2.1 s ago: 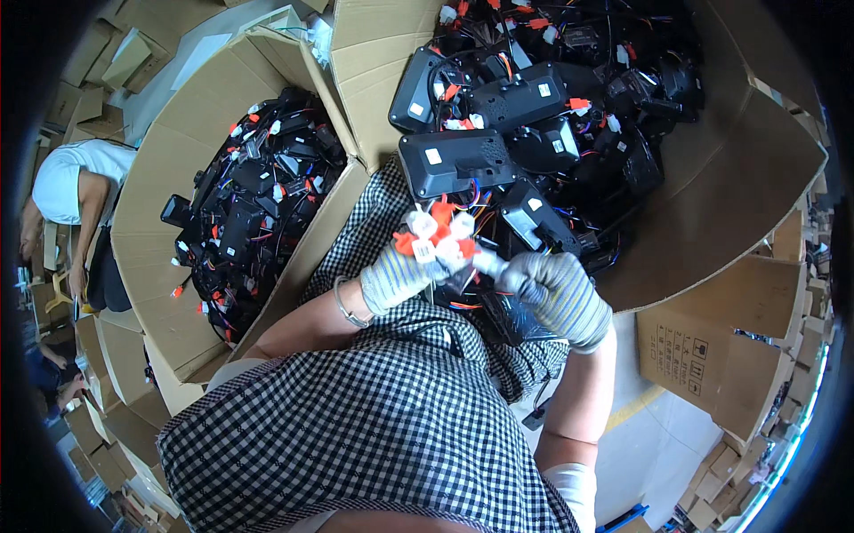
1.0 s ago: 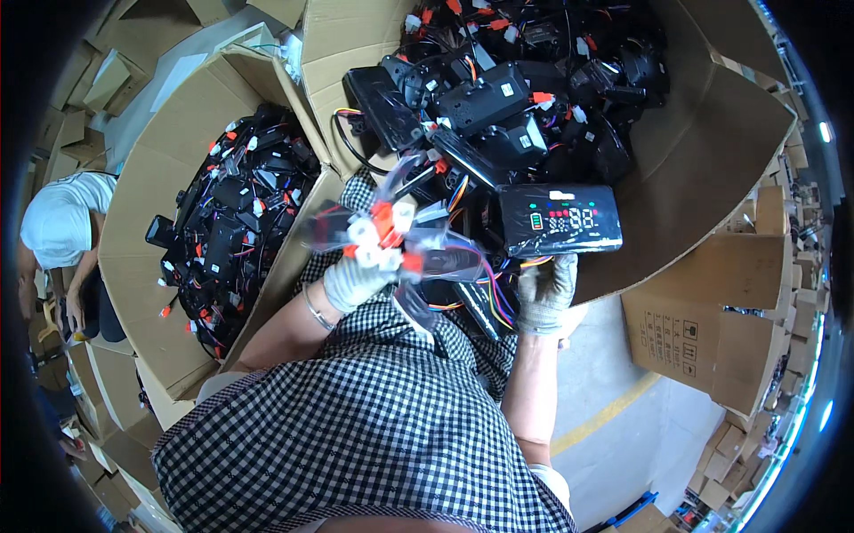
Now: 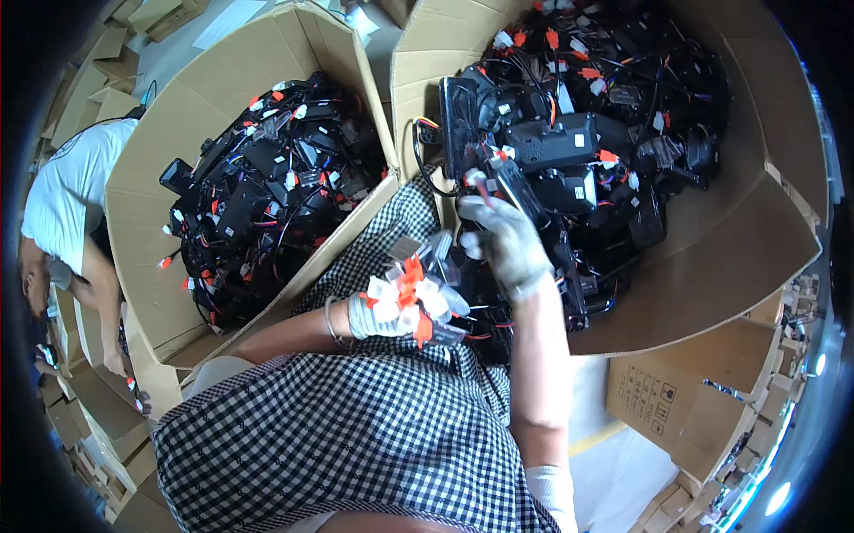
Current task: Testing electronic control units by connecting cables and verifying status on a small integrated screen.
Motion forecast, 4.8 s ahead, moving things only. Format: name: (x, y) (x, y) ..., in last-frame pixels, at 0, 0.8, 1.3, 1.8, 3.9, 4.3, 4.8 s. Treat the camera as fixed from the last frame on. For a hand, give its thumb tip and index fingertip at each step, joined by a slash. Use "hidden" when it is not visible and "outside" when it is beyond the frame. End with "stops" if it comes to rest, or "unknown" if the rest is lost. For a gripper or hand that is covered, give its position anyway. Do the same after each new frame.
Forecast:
bunch of black display units with red and white connectors: (460, 240) (494, 242) (492, 258) (476, 249) (227, 128) (295, 164) (295, 164)
multicoloured test cable with white plug: (456, 309) (505, 297) (497, 333) (510, 304) hidden hidden (497, 277)
left hand: (421, 283)/(441, 285) (462, 308)/(496, 273) (478, 299)/(502, 263) (452, 275)/(460, 256) (155, 63)/(157, 65) (296, 200)/(297, 184) (502, 234)/(518, 216)
right hand: (491, 208)/(478, 203) (472, 305)/(469, 287) (495, 339)/(488, 324) (521, 328)/(506, 319) (537, 271)/(530, 272) (515, 209)/(516, 206) (497, 288)/(495, 286)

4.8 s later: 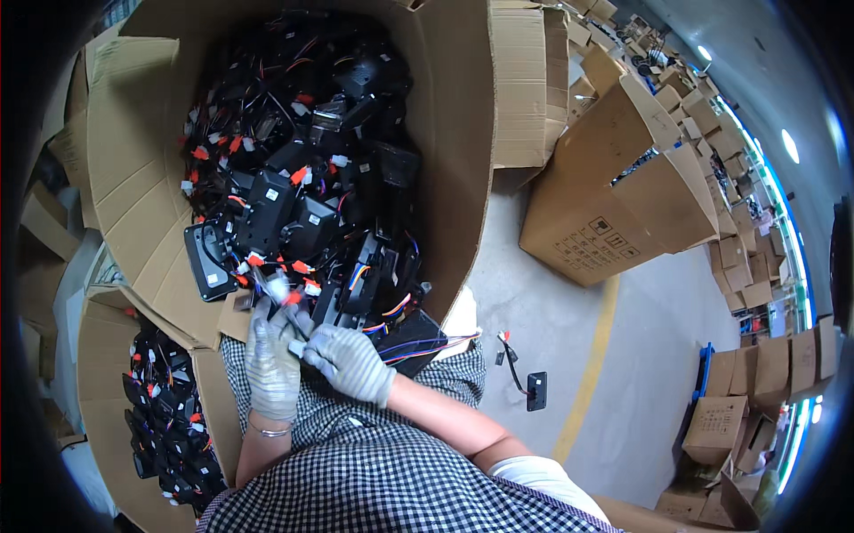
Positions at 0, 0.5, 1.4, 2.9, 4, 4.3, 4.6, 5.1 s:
multicoloured test cable with white plug: (300, 349) (307, 380) (345, 412) (364, 429) (325, 329) (314, 392) (326, 350) (324, 387)
bunch of black display units with red and white connectors: (320, 296) (301, 305) (307, 323) (294, 318) (289, 342) (285, 336) (286, 343) (297, 344)
left hand: (257, 328)/(268, 299) (242, 391)/(250, 365) (318, 408)/(327, 404) (363, 441)/(353, 395) (278, 386)/(288, 366) (265, 366)/(287, 343) (289, 376)/(301, 366) (314, 392)/(318, 380)
right hand: (305, 356)/(310, 354) (319, 392)/(312, 389) (354, 412)/(352, 411) (320, 312)/(305, 304) (339, 329)/(342, 328) (328, 389)/(331, 387) (331, 353)/(335, 364) (332, 387)/(339, 397)

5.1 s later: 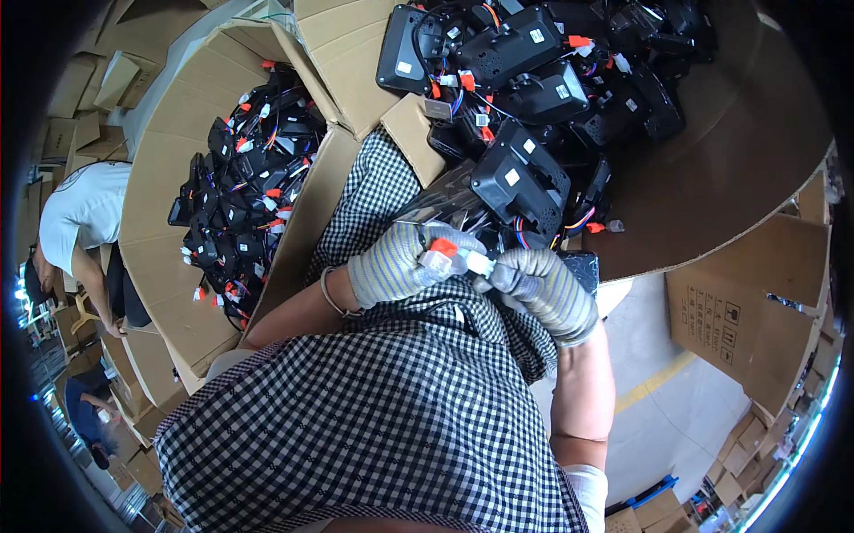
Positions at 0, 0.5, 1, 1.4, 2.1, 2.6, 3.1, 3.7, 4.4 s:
multicoloured test cable with white plug: (480, 265) (511, 328) (513, 350) (484, 255) (569, 204) (547, 217) (510, 240) (461, 294) (562, 207)
bunch of black display units with red and white connectors: (483, 200) (473, 211) (491, 192) (468, 185) (438, 172) (453, 176) (445, 187) (437, 214) (412, 223)
left hand: (464, 263)/(474, 251) (478, 328)/(509, 307) (480, 350)/(517, 323) (460, 254)/(466, 231) (321, 130)/(318, 99) (467, 217)/(477, 168) (450, 218)/(462, 187) (433, 281)/(448, 246) (346, 256)/(360, 254)
right hand: (494, 273)/(485, 286) (550, 163)/(555, 157) (576, 140)/(559, 123) (572, 175)/(570, 160) (566, 218)/(554, 208) (444, 282)/(446, 268) (525, 251)/(498, 262) (475, 285)/(457, 307) (557, 221)/(549, 242)

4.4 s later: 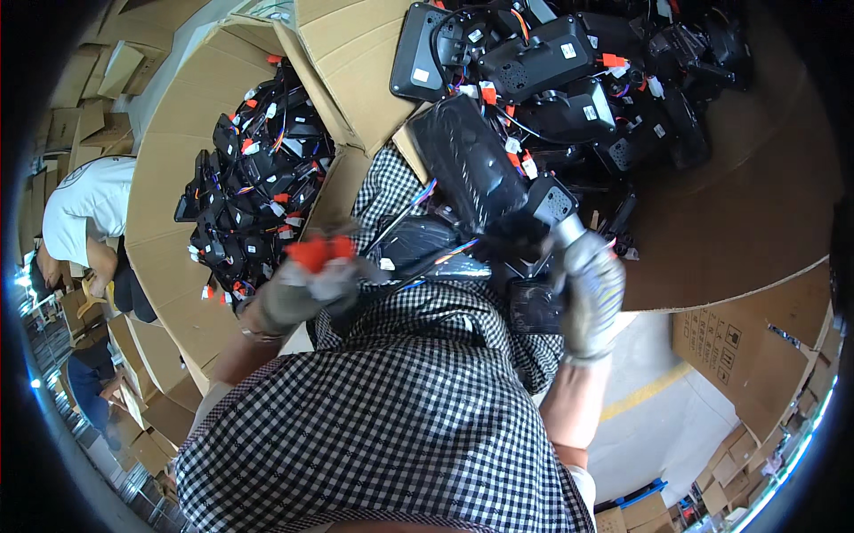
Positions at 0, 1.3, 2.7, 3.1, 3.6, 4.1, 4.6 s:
multicoloured test cable with white plug: (570, 231) hidden (619, 275) (532, 275) (541, 309) (530, 303) (434, 319)
bunch of black display units with red and white connectors: (420, 233) (477, 248) (497, 208) (500, 210) (499, 224) (499, 218) (487, 243)
left hand: (352, 263)/(367, 262) (495, 344)/(533, 308) (469, 268)/(478, 240) (487, 269)/(493, 245) (506, 306)/(511, 288) (501, 300)/(485, 286) (423, 316)/(421, 299)
right hand: (565, 245)/(554, 264) (515, 418)/(536, 392) (616, 282)/(594, 273) (544, 295)/(542, 293) (547, 324)/(544, 311) (530, 313)/(524, 300) (446, 328)/(444, 320)

